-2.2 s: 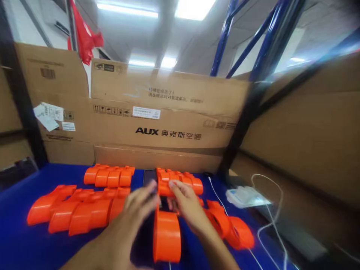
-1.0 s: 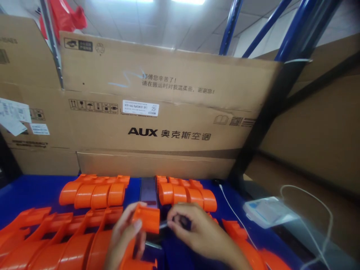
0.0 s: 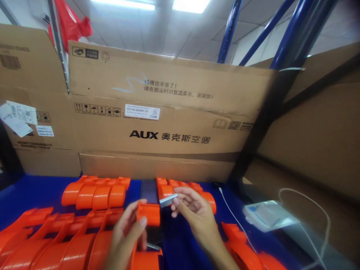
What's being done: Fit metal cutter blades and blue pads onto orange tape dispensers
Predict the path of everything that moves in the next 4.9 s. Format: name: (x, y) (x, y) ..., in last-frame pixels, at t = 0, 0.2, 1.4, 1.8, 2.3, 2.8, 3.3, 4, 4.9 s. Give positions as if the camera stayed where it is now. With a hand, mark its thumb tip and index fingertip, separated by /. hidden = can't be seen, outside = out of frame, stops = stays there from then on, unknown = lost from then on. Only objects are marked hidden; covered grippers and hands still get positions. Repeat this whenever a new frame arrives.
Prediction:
orange tape dispenser: (144, 241) (144, 240) (145, 245) (143, 242) (143, 242) (138, 237) (136, 238) (148, 243) (146, 248)
metal cutter blade: (168, 200) (167, 199) (162, 207) (158, 201) (153, 200) (143, 193) (143, 195) (148, 201) (150, 203)
black plastic insert: hidden hidden hidden hidden hidden hidden hidden (157, 207) (150, 210)
left hand: (146, 214)/(145, 199) (145, 212)/(145, 198) (146, 215)/(143, 200) (143, 211)/(137, 194) (145, 211)/(138, 199) (135, 210)/(130, 194) (136, 207)/(131, 192) (149, 216)/(144, 197) (149, 218)/(143, 199)
right hand: (174, 199)/(175, 190) (173, 199)/(174, 193) (167, 207)/(168, 205) (169, 202)/(168, 200) (167, 210)/(163, 203) (162, 216)/(155, 210) (160, 233)/(156, 226) (168, 214)/(163, 201) (180, 202)/(178, 207)

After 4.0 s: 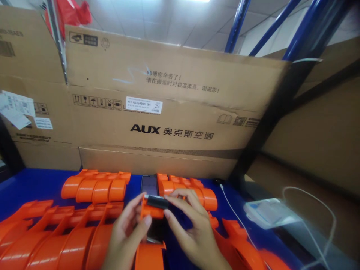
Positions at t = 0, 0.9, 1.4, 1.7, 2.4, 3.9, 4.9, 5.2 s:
orange tape dispenser: (148, 238) (146, 244) (147, 246) (146, 244) (146, 245) (146, 248) (147, 259) (141, 246)
black plastic insert: (158, 202) (151, 205) (151, 206) (150, 204) (149, 209) (149, 210) hidden hidden
small blue pad: hidden hidden hidden hidden (167, 213) (158, 228) (155, 228) (132, 211)
left hand: (149, 212)/(144, 192) (149, 213)/(143, 194) (149, 213)/(142, 194) (149, 213)/(142, 194) (151, 213)/(146, 199) (151, 213)/(146, 200) (158, 227)/(159, 206) (132, 206)/(144, 199)
right hand: (169, 210)/(164, 197) (181, 198)/(179, 203) (180, 209)/(184, 215) (182, 207)/(186, 213) (169, 215)/(171, 217) (164, 227)/(170, 234) (162, 227)/(163, 217) (178, 213)/(184, 219)

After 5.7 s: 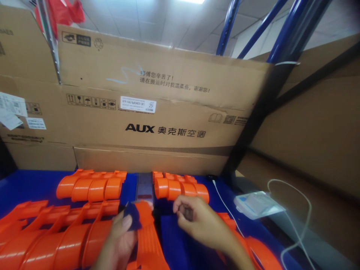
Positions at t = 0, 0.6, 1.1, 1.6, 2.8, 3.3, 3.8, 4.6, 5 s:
orange tape dispenser: (148, 244) (150, 239) (161, 229) (158, 223) (145, 201) (145, 200) (157, 208) (127, 181) (131, 178)
small blue pad: (132, 216) (127, 211) (136, 217) (139, 222) hidden hidden hidden hidden hidden
large blue pad: (173, 236) (159, 211) (165, 201) (163, 207) (155, 218) (156, 217) (172, 185) (138, 172) (138, 169)
left hand: (131, 211)/(144, 201) (128, 206)/(148, 193) (135, 216)/(134, 196) (139, 220)/(134, 192) (138, 209)/(129, 194) (137, 214)/(130, 188) (154, 233)/(147, 199) (132, 200)/(135, 172) (135, 192)/(136, 176)
right hand: (183, 216)/(176, 215) (166, 204)/(161, 198) (170, 206)/(165, 193) (167, 216)/(164, 197) (155, 230)/(152, 201) (157, 231)/(159, 198) unknown

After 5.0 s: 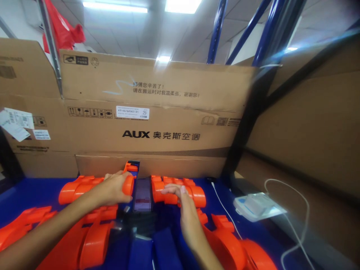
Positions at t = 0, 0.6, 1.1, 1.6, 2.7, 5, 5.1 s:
orange tape dispenser: (128, 182) (127, 189) stops
orange tape dispenser: hidden hidden (111, 191) (111, 183) (99, 190) stops
left hand: (131, 196)/(133, 180) (135, 199)/(127, 189) (105, 199)/(123, 179) (104, 193)/(123, 170) unknown
right hand: (184, 185)/(165, 190) (185, 186)/(167, 192) (186, 187)/(167, 194) (186, 185)/(167, 193) (166, 190)/(159, 191) (153, 240)/(149, 240) (153, 240)/(149, 240)

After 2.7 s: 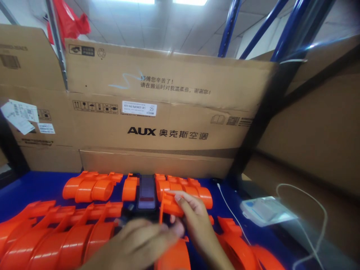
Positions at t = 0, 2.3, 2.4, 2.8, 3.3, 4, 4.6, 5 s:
orange tape dispenser: (170, 236) hidden hidden (130, 231) (129, 230) (136, 232) stops
metal cutter blade: hidden hidden hidden hidden (160, 205) (161, 197) stops
right hand: (174, 192)/(166, 191) (158, 241)/(154, 241) (158, 241)/(155, 241) (157, 238)/(152, 240) (167, 207)/(167, 213) (165, 198)/(166, 198) (167, 197)/(167, 200) (166, 197)/(166, 205)

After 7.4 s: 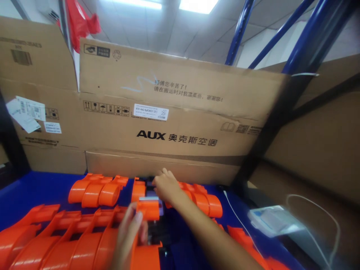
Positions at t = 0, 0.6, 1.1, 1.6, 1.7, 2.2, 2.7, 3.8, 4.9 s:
orange tape dispenser: (145, 239) (148, 242) (151, 242) (153, 245) (154, 245) (153, 247) (147, 244) (158, 247) (154, 252)
metal cutter blade: (149, 199) (153, 201) (152, 199) (153, 201) (153, 201) (155, 201) (152, 199) (155, 202) (156, 208)
black plastic insert: (151, 182) (154, 177) (164, 196) (156, 209) (157, 209) (157, 208) (152, 205) (155, 209) (155, 216)
left hand: (142, 207)/(144, 212) (146, 210)/(149, 208) (149, 213)/(150, 207) (150, 215)/(148, 205) (150, 215)/(149, 206) (152, 214)/(154, 214) (148, 209)/(149, 217) (152, 216)/(153, 208) (159, 222)/(154, 209)
right hand: (155, 185)/(155, 185) (159, 178)/(159, 175) (172, 201)/(168, 191) (168, 215)/(163, 204) (169, 215)/(163, 203) (169, 213)/(163, 196) (182, 221)/(187, 226) (170, 207)/(171, 204) (172, 229)/(178, 238)

